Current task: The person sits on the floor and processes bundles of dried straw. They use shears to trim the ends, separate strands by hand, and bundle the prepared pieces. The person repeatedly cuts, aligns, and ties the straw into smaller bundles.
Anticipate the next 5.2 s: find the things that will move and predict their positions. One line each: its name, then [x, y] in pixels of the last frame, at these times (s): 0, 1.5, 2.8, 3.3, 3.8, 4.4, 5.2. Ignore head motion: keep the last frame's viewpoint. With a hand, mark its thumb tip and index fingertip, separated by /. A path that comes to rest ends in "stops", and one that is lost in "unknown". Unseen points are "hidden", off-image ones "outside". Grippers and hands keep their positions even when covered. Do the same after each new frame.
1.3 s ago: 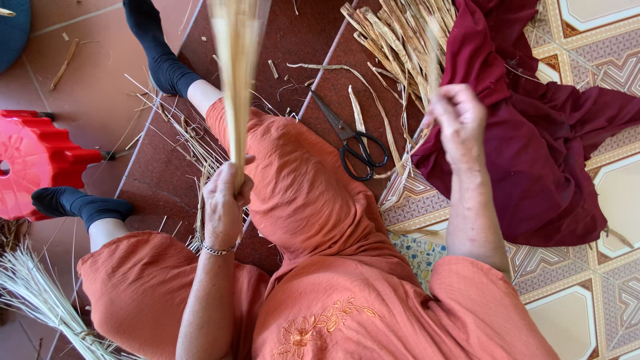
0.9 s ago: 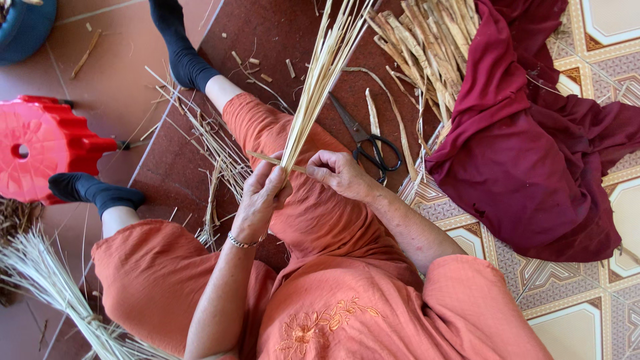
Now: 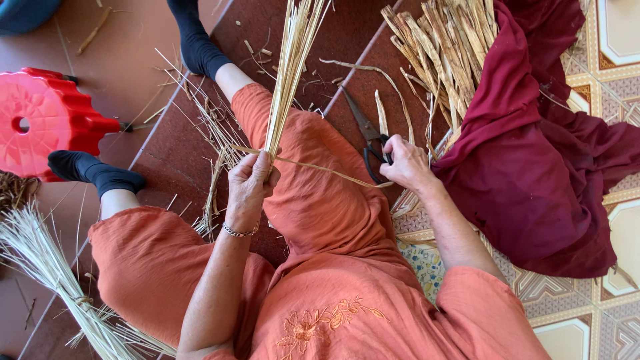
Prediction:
tan straw bundle: [283, 95] [208, 98] [232, 81] [235, 94] [245, 138] [224, 135] [212, 126]
black-handled shears: [372, 135] [324, 206] [371, 161] stops
flat dried tying strip: [310, 167] [272, 137] [245, 166] [215, 169] [224, 177] [216, 166] [208, 164]
left hand: [264, 153]/[279, 152] [219, 145]/[238, 134] [230, 169]/[253, 164] [226, 179]/[237, 169] [234, 172]/[232, 165] [220, 168]/[212, 163] [215, 162]/[207, 162]
right hand: [388, 165]/[390, 147] [348, 216]/[324, 233] [336, 157]/[334, 140] [256, 177]/[250, 170] [228, 194]/[211, 192] [220, 171]/[215, 166] [213, 171]/[207, 161]

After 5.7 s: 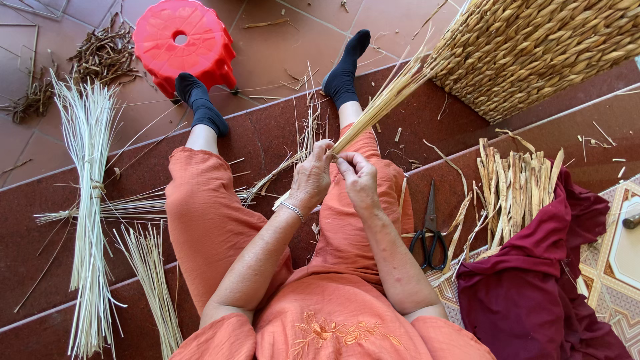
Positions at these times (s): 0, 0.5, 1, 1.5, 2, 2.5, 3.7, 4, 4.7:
tan straw bundle: [360, 126] [367, 123] [381, 131] [373, 131] [374, 136] [370, 135] [93, 192] [33, 287] [24, 352]
tan straw bundle: [155, 288] [155, 288] [155, 288] [155, 288] [155, 288] [155, 288] [155, 288] [155, 288] [103, 340]
flat dried tying strip: [332, 153] [334, 158] [330, 164] [325, 171] [323, 175] [320, 175] [73, 238] [66, 334] outside
left hand: [331, 155]/[328, 146] [336, 164]/[334, 154] [322, 155]/[320, 157] [313, 146]/[313, 152] [321, 160]/[325, 170] [318, 157]/[316, 170] [79, 248]/[47, 233] [57, 334]/[40, 336] [178, 319]/[153, 327]
right hand: [338, 159]/[336, 154] [347, 155]/[339, 151] [337, 169]/[337, 171] [334, 180]/[334, 184] [330, 180]/[330, 190] [323, 178]/[327, 188] [340, 156]/[339, 165] [344, 153]/[342, 163] [338, 155]/[339, 164]

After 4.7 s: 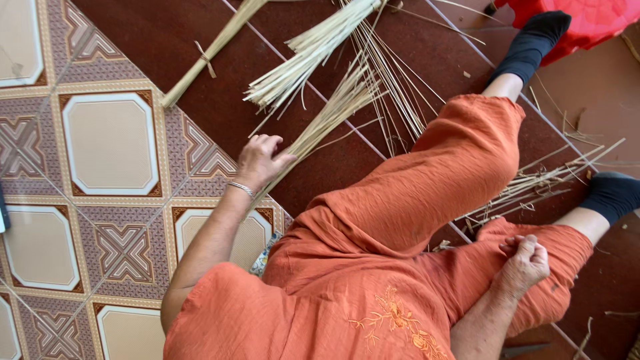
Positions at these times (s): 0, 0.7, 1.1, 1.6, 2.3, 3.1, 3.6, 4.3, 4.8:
tan straw bundle: [310, 135] [315, 121] [317, 123] [322, 153] [276, 81] [238, 60] [547, 93] outside outside
left hand: [299, 156]/[282, 137] [297, 154]/[290, 152] [301, 149]/[296, 149] [307, 163]/[305, 158] [299, 83]/[303, 85] [292, 97]/[292, 113] [518, 92]/[493, 124] outside/[637, 185] outside
right hand: [534, 234]/[523, 239] [527, 233]/[516, 238] [527, 235]/[516, 240] [520, 231]/[510, 236] [519, 230]/[510, 235] [504, 224]/[494, 227] [525, 249]/[545, 226] [492, 214]/[477, 203] outside

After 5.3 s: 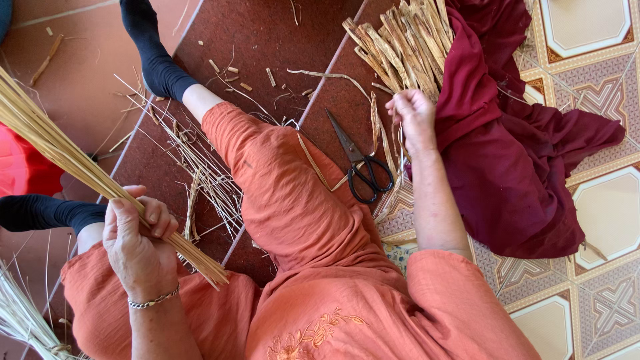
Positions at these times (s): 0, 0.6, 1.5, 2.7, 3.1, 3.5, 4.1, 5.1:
tan straw bundle: [95, 178] [202, 123] [231, 139] [198, 133] [245, 125] [233, 118] [217, 108] [185, 113]
thin dried tying strip: [395, 105] [288, 111] [157, 181] [41, 88] [203, 148] [209, 156] [142, 129] [91, 323]
left hand: [115, 200]/[139, 193] [195, 198]/[219, 185] [221, 180]/[213, 174] [219, 180]/[218, 170] [231, 184]/[223, 175] [223, 186]/[217, 175] [216, 183]/[211, 183] [207, 192]/[200, 184]
right hand: [394, 90]/[393, 93] [331, 122]/[325, 115] [239, 188]/[234, 170] [232, 190]/[232, 184] [237, 163]/[237, 157] [234, 165]/[229, 170] [229, 179]/[222, 165] [224, 182]/[230, 172]

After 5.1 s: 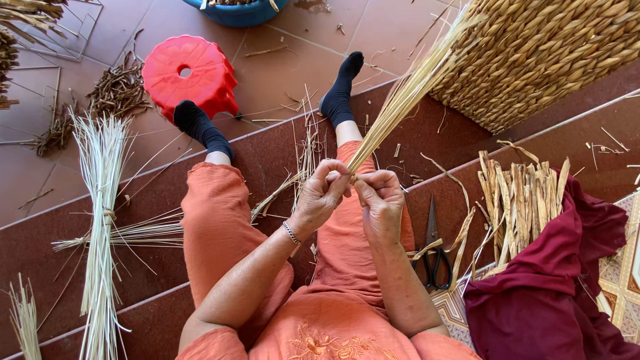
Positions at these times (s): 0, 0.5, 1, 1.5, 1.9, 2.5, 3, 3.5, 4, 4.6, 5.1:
tan straw bundle: [382, 128] [374, 132] [372, 144] [374, 147] [376, 135] [377, 128] [373, 139] [382, 147] [348, 129] [329, 117] [375, 135]
thin dried tying strip: [353, 178] [345, 179] [339, 184] [339, 182] [344, 179] [348, 198] [347, 206] [350, 211] [336, 175] [320, 191] [333, 220]
left hand: [349, 180]/[349, 172] [338, 174]/[339, 175] [332, 168]/[332, 175] [332, 168]/[338, 167] [336, 180]/[349, 170] [345, 180]/[347, 171] [349, 182]/[350, 182] [348, 187]/[346, 193] [337, 170]/[337, 176] [328, 166]/[327, 172] [346, 183]/[340, 172]
right hand: [361, 182]/[372, 179] [350, 187]/[353, 178] [349, 194]/[356, 182] [347, 192]/[347, 184] [349, 189]/[352, 184] [359, 174]/[356, 176] [359, 178]/[355, 181] [367, 177]/[364, 182] [342, 187]/[338, 183] [321, 200]/[321, 204] [348, 178]/[347, 172]

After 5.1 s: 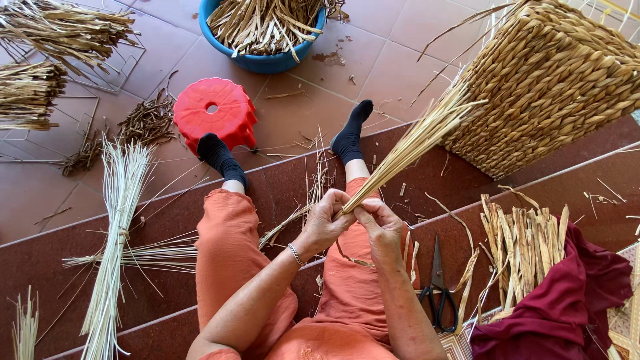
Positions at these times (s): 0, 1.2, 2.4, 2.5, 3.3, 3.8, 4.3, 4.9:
tan straw bundle: [385, 172] [381, 185] [346, 182] [347, 185] [365, 183] [368, 184] [388, 189] [380, 182]
thin dried tying strip: [342, 250] [351, 250] [361, 230] [362, 231] [361, 239] [351, 250] [350, 255] [343, 254]
left hand: [356, 215]/[351, 205] [355, 229]/[362, 203] [340, 209]/[337, 211] [340, 209]/[337, 213] [354, 221]/[356, 219] [349, 216]/[356, 206] [355, 233]/[356, 210] [348, 209]/[351, 211]
right hand: [358, 210]/[358, 204] [366, 205]/[368, 204] [381, 245]/[377, 246] [385, 246]/[382, 247] [372, 222]/[370, 208] [366, 216]/[367, 215] [380, 210]/[380, 212] [363, 213]/[366, 212]

